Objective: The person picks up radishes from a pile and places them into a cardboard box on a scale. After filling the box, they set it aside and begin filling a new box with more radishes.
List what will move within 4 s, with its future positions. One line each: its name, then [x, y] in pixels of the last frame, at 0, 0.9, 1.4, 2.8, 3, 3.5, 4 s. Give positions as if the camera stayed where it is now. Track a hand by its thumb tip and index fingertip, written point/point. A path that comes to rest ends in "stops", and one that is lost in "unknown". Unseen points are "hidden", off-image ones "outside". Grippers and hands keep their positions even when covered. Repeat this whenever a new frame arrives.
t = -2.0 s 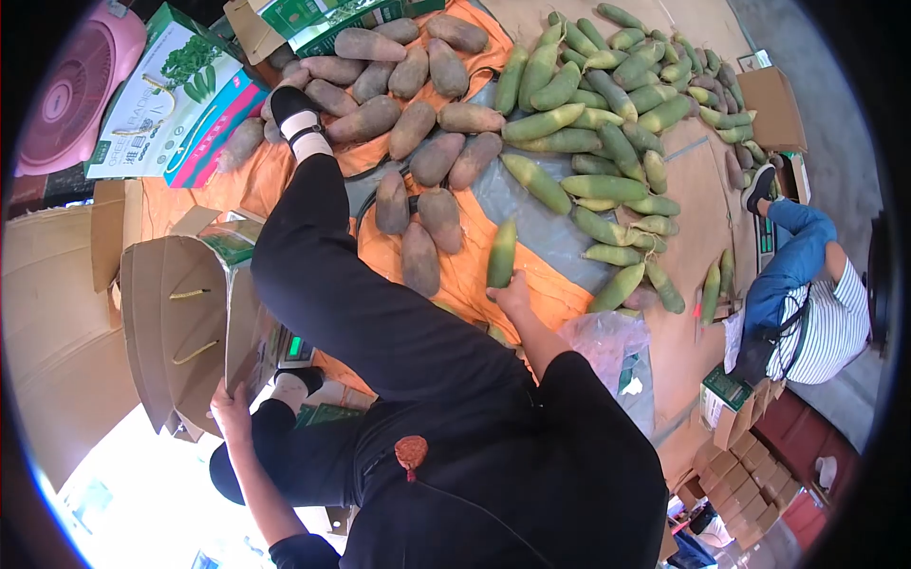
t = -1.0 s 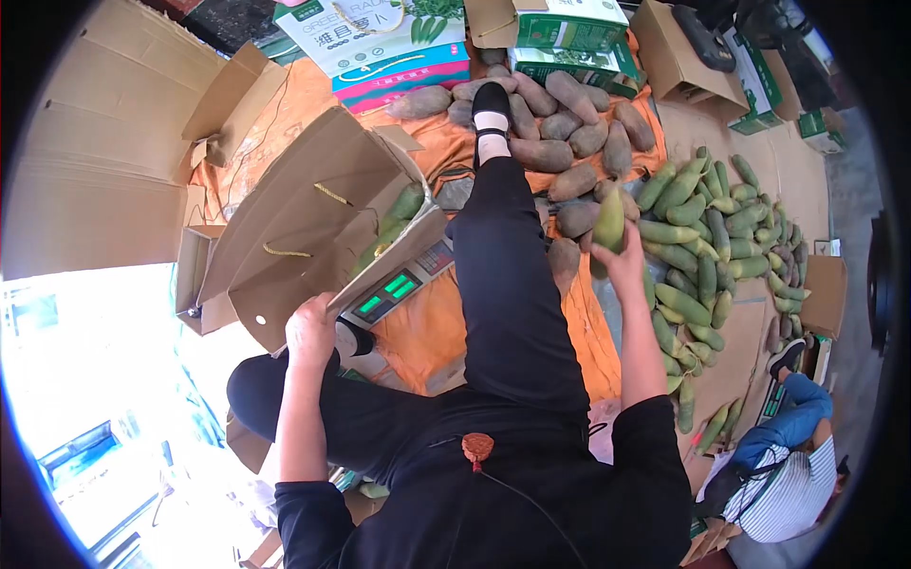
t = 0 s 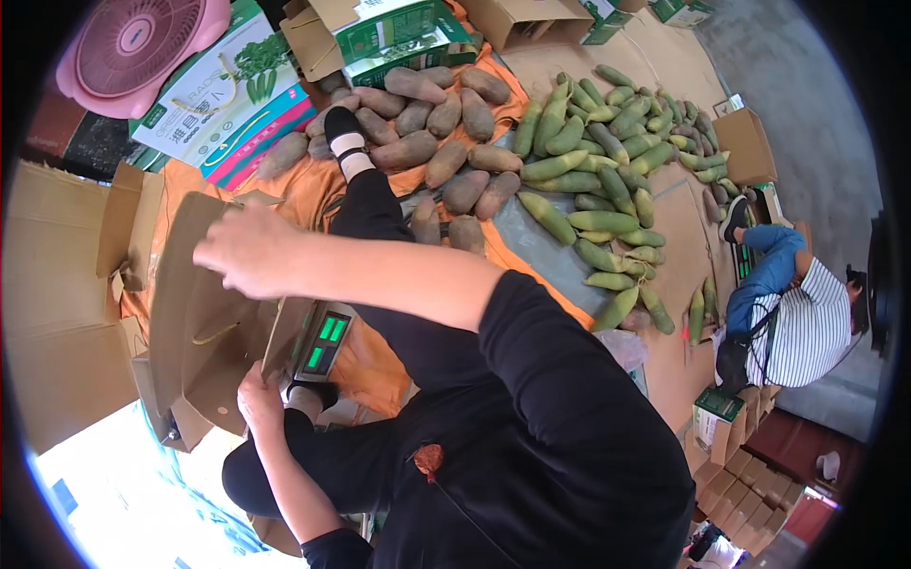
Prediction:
cardboard gift box with rope handles: [228, 320] [238, 298] [238, 297] [218, 329] [237, 307] stops
green radish: [547, 216] [540, 209] [522, 241] [222, 254] [227, 305] [264, 309] [264, 309]
right hand: [232, 281]/[217, 263] [540, 230]/[553, 208] [529, 228]/[545, 207] [207, 280]/[220, 213] [214, 312]/[239, 273] [289, 262]/[281, 236] [565, 311]/[568, 309]

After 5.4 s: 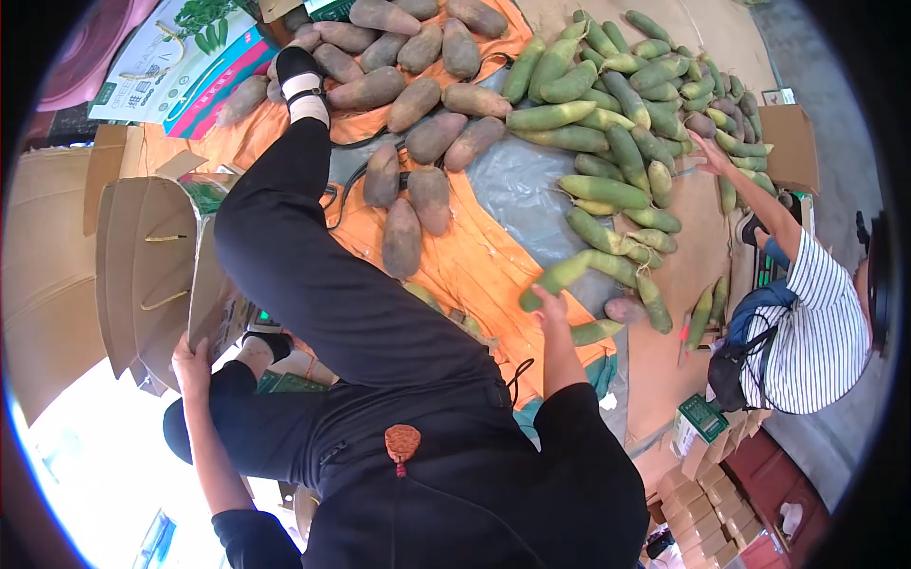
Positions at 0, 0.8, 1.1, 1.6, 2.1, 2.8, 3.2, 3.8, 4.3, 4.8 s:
cardboard gift box with rope handles: [168, 277] [165, 275] [162, 279] [153, 293] [161, 294] [163, 281] [166, 270] [162, 270] [164, 267] [172, 270]
green radish: [557, 279] [461, 227] [439, 164] [144, 219] [180, 322] stops
green radish: [592, 230] [592, 230] [592, 230] [592, 230] [592, 230] [592, 230] [592, 230] [584, 233] [520, 237] [467, 235]
right hand: [533, 287]/[540, 285] [445, 244]/[458, 231] [421, 188]/[441, 153] [100, 297]/[98, 252] [124, 318]/[120, 289] [474, 237]/[475, 232] [556, 226]/[565, 215] [581, 228]/[581, 221] [504, 244]/[495, 236] [477, 226]/[500, 225]

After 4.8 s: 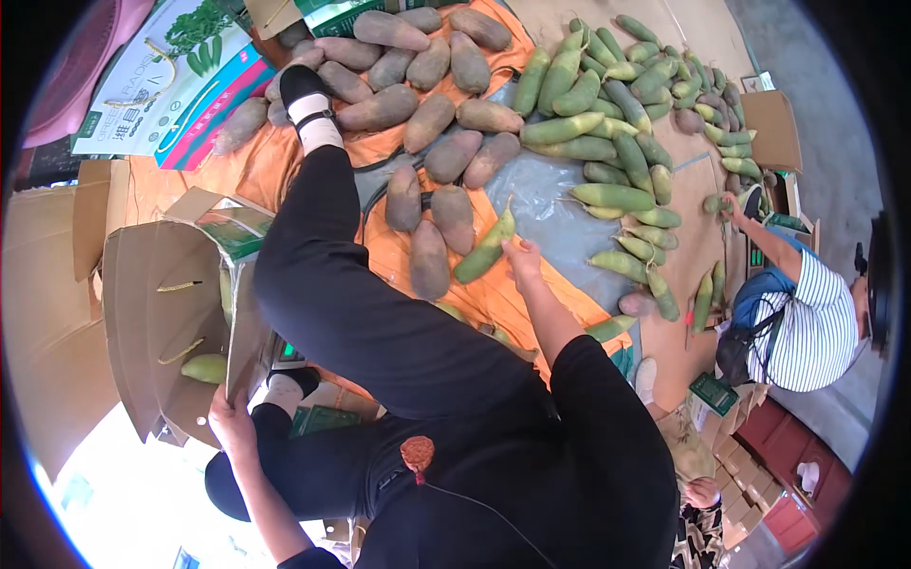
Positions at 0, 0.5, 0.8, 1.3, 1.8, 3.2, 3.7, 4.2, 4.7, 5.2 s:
cardboard gift box with rope handles: [192, 320] [190, 314] [191, 318] [185, 343] [184, 327] [189, 321] [189, 324] [191, 320] [188, 326] [192, 331]
green radish: [485, 249] [493, 237] [473, 162] [176, 264] [214, 315] stops
green radish: hidden hidden hidden hidden hidden [563, 305] [563, 305] [561, 298] [517, 229] [141, 333]
right hand: [501, 242]/[521, 238] [482, 241]/[497, 228] [453, 191]/[469, 153] [150, 347]/[139, 288] [181, 397]/[164, 377] [475, 274]/[473, 265] [527, 277]/[552, 246] [545, 264]/[546, 273] [576, 204]/[543, 197] [82, 369]/[81, 358]

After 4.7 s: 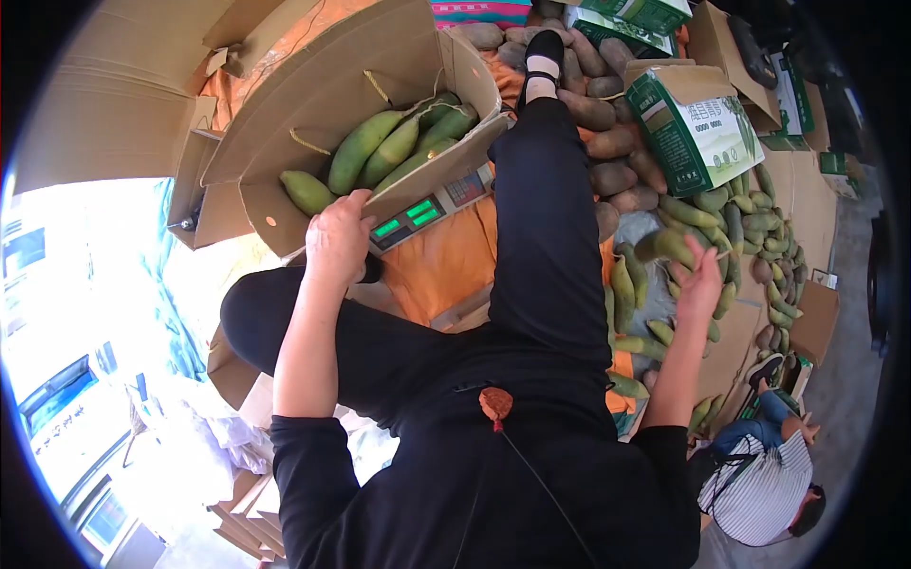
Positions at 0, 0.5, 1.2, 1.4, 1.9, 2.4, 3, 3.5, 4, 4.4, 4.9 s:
green radish: [665, 246] [445, 63] [406, 140] [400, 154] [389, 180] stops
green radish: [622, 292] [622, 292] [622, 292] [622, 292] [618, 295] [617, 292] [636, 277] [619, 286] [609, 74] [373, 143] [373, 143]
left hand: [369, 219]/[365, 198] [367, 220]/[361, 201] [380, 214]/[370, 194] [380, 206]/[366, 187] [376, 197]/[358, 180] [381, 197]/[366, 179] [380, 195]/[362, 178] [369, 194]/[352, 178] [358, 194]/[342, 179] [305, 184]/[298, 174] [320, 178]/[313, 169]
right hand: [715, 249]/[693, 236] [586, 12]/outside [633, 237]/[631, 233] [619, 258]/[619, 256] [621, 260]/[631, 258] [612, 263]/[620, 259] [594, 271]/[594, 270] [633, 277]/[635, 277] [688, 54]/[665, 33] [501, 18]/[502, 7] [517, 50]/[516, 45]

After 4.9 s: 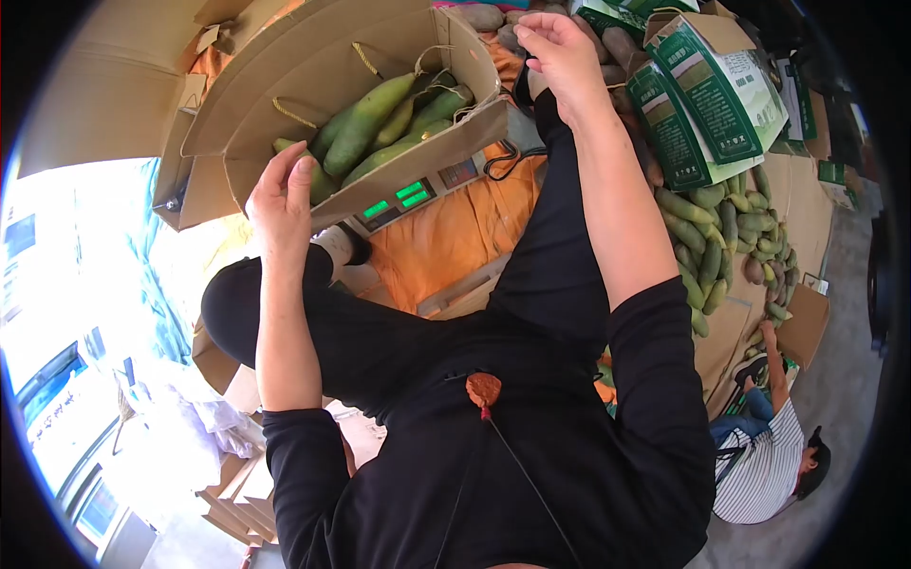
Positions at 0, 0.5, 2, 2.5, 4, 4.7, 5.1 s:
cardboard gift box with rope handles: [349, 114] [349, 114] [347, 118] [352, 118] [342, 116] [343, 110] [303, 110]
cardboard box of radishes: hidden hidden [217, 354] [226, 348] [345, 465] stops
left hand: [306, 157]/[300, 147] [313, 153]/[304, 143] [271, 354]/[245, 333] [278, 361]/[279, 352] [174, 313]/[165, 301] [249, 175]/[251, 178] [199, 164]/[210, 172]
right hand: [521, 31]/[521, 25] [504, 32]/[506, 27] [452, 47]/[471, 31] [458, 55]/[476, 37] [454, 54]/[476, 28] [448, 45]/[474, 23] [413, 16]/[438, 6]

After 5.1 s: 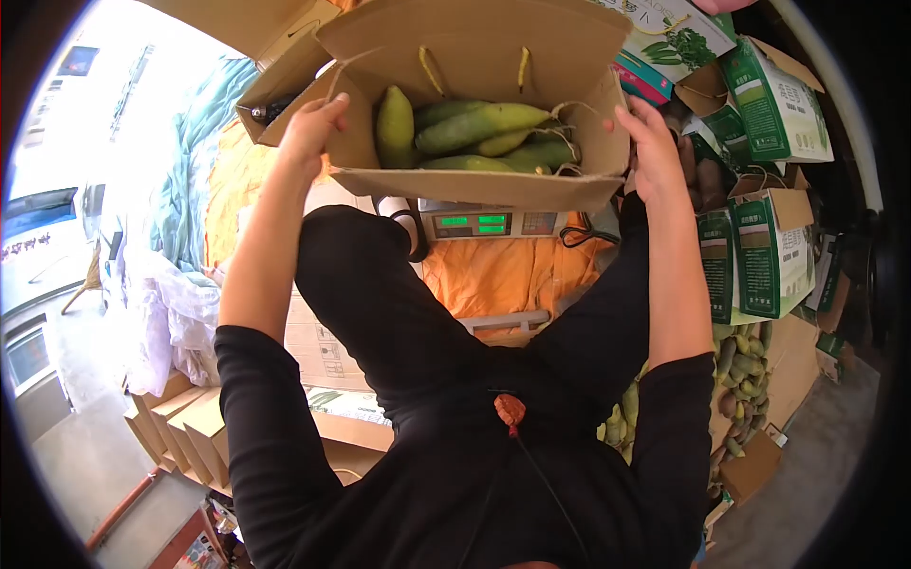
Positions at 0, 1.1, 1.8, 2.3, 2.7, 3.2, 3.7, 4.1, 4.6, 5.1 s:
cardboard gift box with rope handles: [477, 114] [314, 388] [349, 401] stops
green and white cardboard gift box: [773, 249] [773, 249] [773, 249] [789, 260] [789, 251] [789, 272] [805, 287] [755, 146] [608, 120] [568, 147]
left hand: [344, 97]/[346, 110] [270, 385]/[276, 389] [206, 392]/[199, 396] [389, 132]/[397, 98] [478, 150]/[489, 125] [475, 152]/[485, 125] [466, 155]/[472, 130] [501, 154]/[510, 107] [458, 175]/[464, 153] [516, 219]/[515, 154]
right hand: [618, 105]/[626, 100] [334, 382]/[338, 372] [522, 146]/[508, 130] [754, 204]/[761, 192] [752, 208]/[753, 195] [776, 288]/[775, 286] unknown

